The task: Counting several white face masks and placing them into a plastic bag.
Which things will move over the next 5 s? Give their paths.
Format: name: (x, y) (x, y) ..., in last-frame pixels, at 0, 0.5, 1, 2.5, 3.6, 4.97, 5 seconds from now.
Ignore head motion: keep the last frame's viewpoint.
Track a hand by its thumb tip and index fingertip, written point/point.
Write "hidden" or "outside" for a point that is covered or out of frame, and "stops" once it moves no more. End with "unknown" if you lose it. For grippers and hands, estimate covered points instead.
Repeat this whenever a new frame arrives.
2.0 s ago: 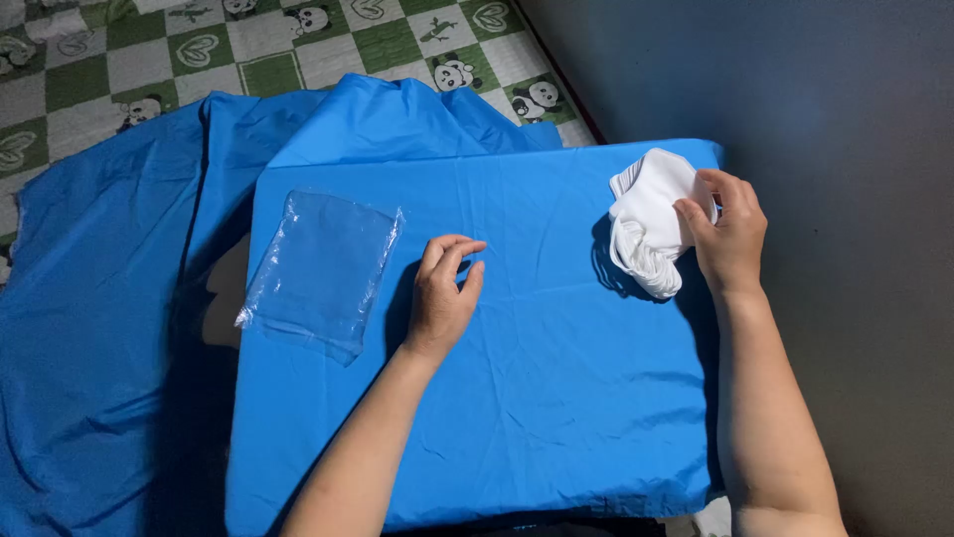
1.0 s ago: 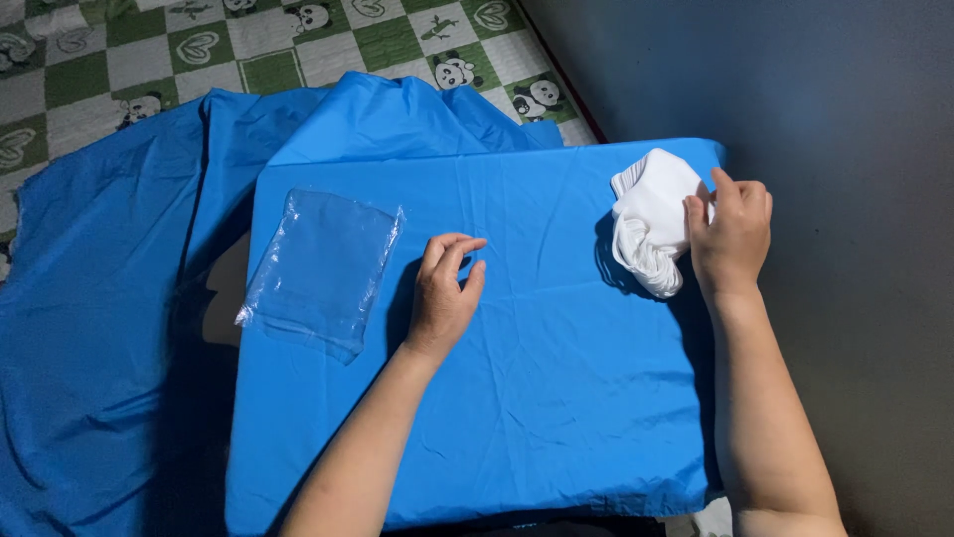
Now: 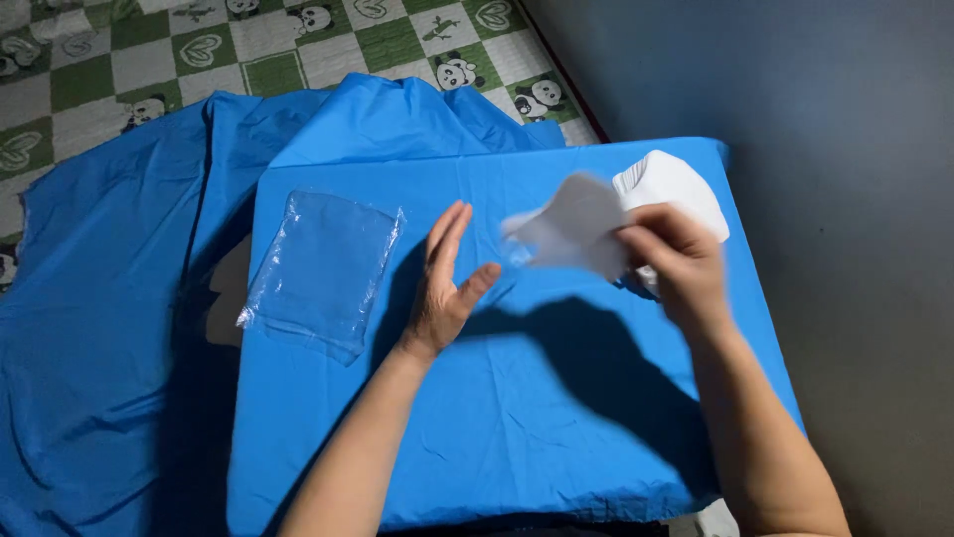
white face mask: (574, 227) (532, 240) (524, 247) (528, 247) hidden hidden hidden
white face mask: (675, 191) (675, 191) (675, 191) (663, 197) (539, 230) (523, 244) (522, 244)
left hand: (500, 267)/(472, 209) (457, 256)/(461, 238) (446, 266)/(462, 249) (463, 259)/(461, 240) (465, 254)/(464, 224) (460, 270)/(462, 249) (459, 269)/(462, 250)
right hand: (621, 230)/(623, 221) (569, 250)/(565, 220) (562, 256)/(550, 247) (687, 208)/(712, 186) (584, 236)/(593, 196) (567, 250)/(554, 239) (568, 250)/(553, 239)

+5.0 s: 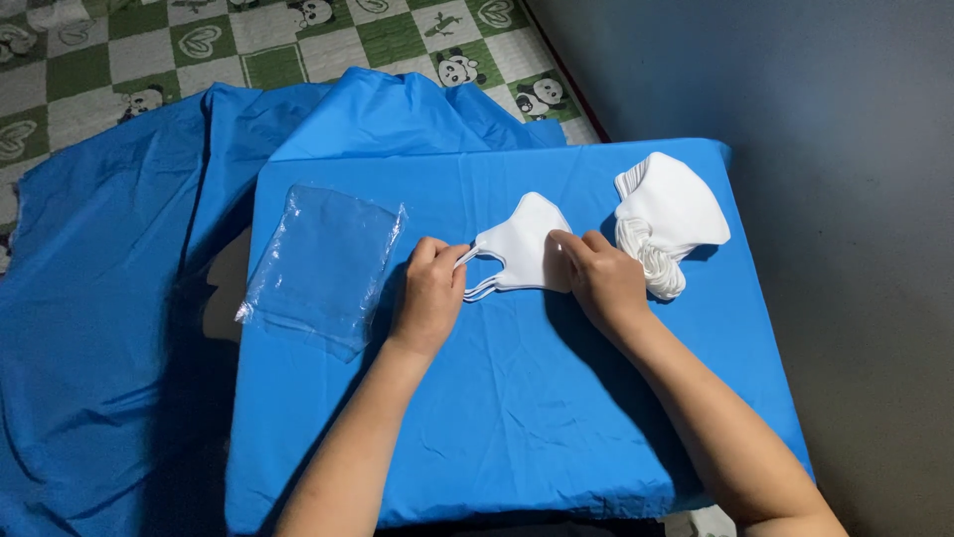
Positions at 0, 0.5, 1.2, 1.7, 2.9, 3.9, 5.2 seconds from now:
white face mask: (675, 203) (675, 203) (669, 197) (668, 198) (540, 230) (525, 244) (532, 244)
left hand: (461, 268)/(465, 248) (463, 266)/(464, 244) (467, 258)/(465, 238) (463, 257)/(463, 239) (477, 256)/(474, 218) (471, 271)/(469, 245) (470, 256)/(467, 240)
right hand: (572, 250)/(557, 239) (583, 245)/(570, 226) (677, 216)/(719, 192) (678, 216)/(716, 187) (585, 240)/(586, 203) (567, 250)/(559, 234) (671, 221)/(721, 186)

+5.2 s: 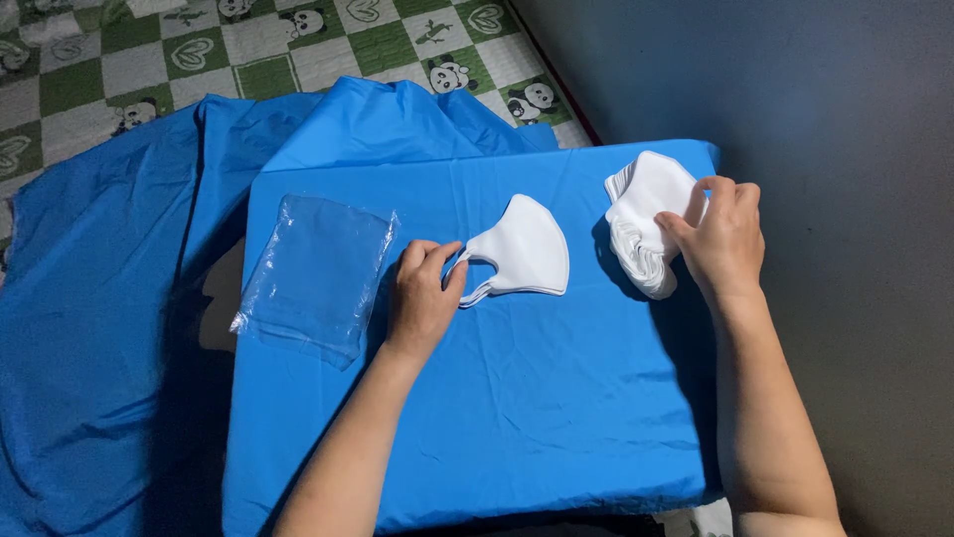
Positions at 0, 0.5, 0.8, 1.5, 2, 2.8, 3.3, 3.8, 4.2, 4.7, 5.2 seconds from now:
white face mask: (659, 198) (658, 198) (660, 197) (593, 219) (533, 233) (521, 247) (518, 247) (525, 248) stops
left hand: (463, 262)/(460, 246) (464, 262)/(459, 245) (463, 263)/(458, 244) (503, 288)/(459, 202) (461, 259)/(464, 237) (454, 269)/(457, 250) (462, 277)/(458, 253) (471, 267)/(459, 247) (473, 260)/(458, 245) stops
right hand: (662, 222)/(709, 187) (662, 222)/(702, 179) (663, 223)/(704, 181) (637, 235)/(631, 216) (578, 240)/(578, 207) (560, 256)/(552, 221) (558, 254)/(549, 232) (626, 216)/(626, 189) (664, 224)/(703, 190) (671, 222)/(704, 187) (707, 190)/(706, 185)

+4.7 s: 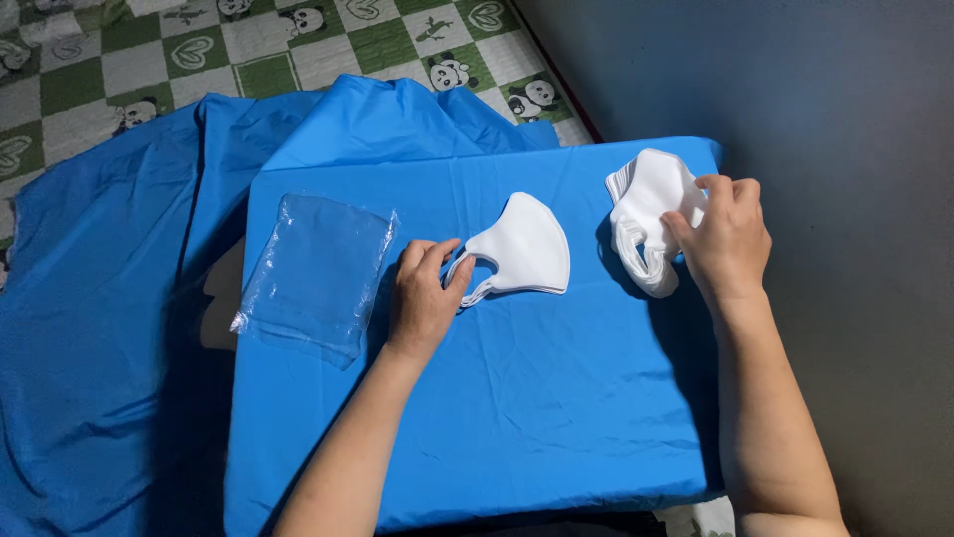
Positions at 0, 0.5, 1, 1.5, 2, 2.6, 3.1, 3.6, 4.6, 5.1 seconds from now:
white face mask: (660, 194) (666, 186) (529, 241) stops
white face mask: hidden hidden (665, 201) (665, 201) (665, 201) (665, 201) (665, 201) (660, 199) (660, 196) (654, 183)
left hand: (471, 258)/(459, 244) (466, 257)/(456, 238) (492, 277)/(480, 228) (457, 268)/(458, 243) (463, 277)/(461, 252) (468, 269)/(459, 248) (469, 257)/(458, 236) (467, 255)/(458, 236) (465, 252)/(455, 237) (473, 252)/(454, 225)
right hand: (672, 220)/(706, 184) (709, 188)/(708, 182) (578, 246)/(571, 234) (561, 252)/(556, 217) (560, 252)/(549, 233) (565, 252)/(554, 228) (694, 207)/(725, 170) (691, 212)/(707, 198) (690, 214)/(712, 199) (699, 197)/(702, 186)

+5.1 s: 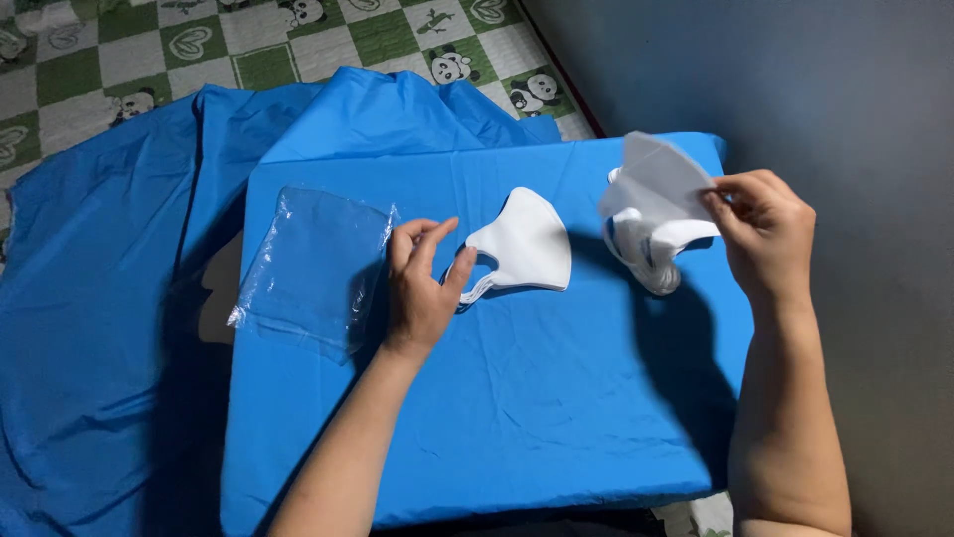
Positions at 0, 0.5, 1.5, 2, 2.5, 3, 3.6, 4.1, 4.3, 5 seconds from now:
white face mask: (659, 180) (538, 220) (520, 242) (520, 241) (528, 243) (528, 243) (528, 243) (528, 243) (528, 243) hidden
white face mask: hidden (668, 198) (668, 198) (668, 198) (668, 198) (663, 196) (662, 193) (635, 187) (564, 239) (522, 237)
left hand: (474, 249)/(455, 222) (471, 260)/(465, 221) (466, 274)/(463, 243) (464, 269)/(462, 244) (472, 263)/(458, 238) (470, 262)/(456, 237) (467, 260)/(454, 236) (481, 258)/(457, 217) (517, 305)/(480, 209) (459, 261)/(460, 232)
right hand: (704, 195)/(707, 184) (584, 234)/(588, 196) (565, 254)/(554, 231) (568, 256)/(554, 228) (685, 215)/(722, 175) (682, 216)/(708, 197) (687, 215)/(711, 198) (687, 205)/(693, 194) (626, 242)/(624, 223) (563, 251)/(557, 212)

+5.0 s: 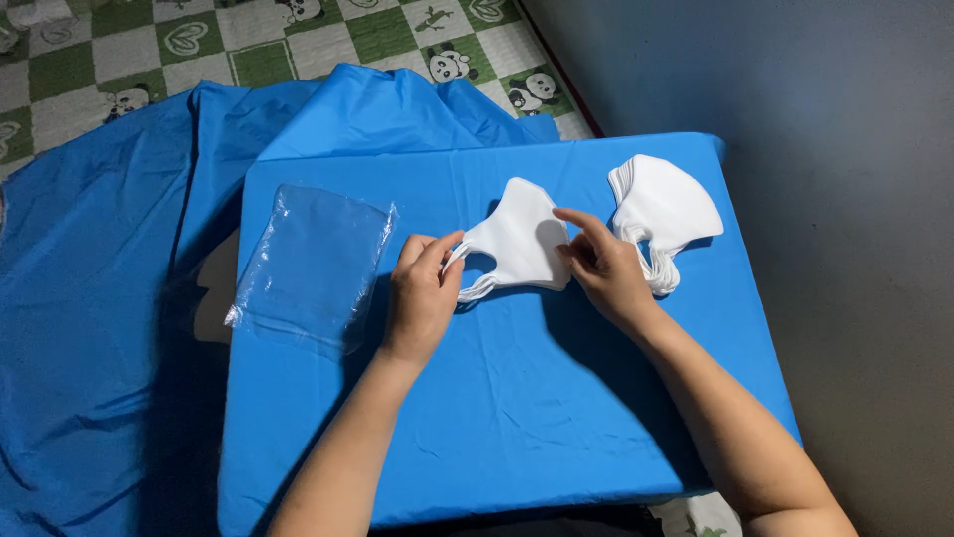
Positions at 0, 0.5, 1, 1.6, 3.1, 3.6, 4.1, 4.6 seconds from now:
white face mask: (669, 201) (669, 201) (669, 201) (669, 201) (629, 194) (537, 226) (525, 235) (520, 239)
left hand: (458, 261)/(460, 232) (479, 264)/(457, 235) (453, 268)/(458, 245) (470, 258)/(454, 238) (488, 261)/(459, 208) (460, 251)/(457, 214) (458, 257)/(461, 231) (469, 268)/(460, 233)
right hand: (562, 252)/(557, 212) (566, 255)/(553, 226) (562, 254)/(551, 232) (680, 214)/(711, 172) (671, 207)/(673, 194) (585, 235)/(588, 192) (566, 247)/(561, 210) (569, 252)/(554, 225)

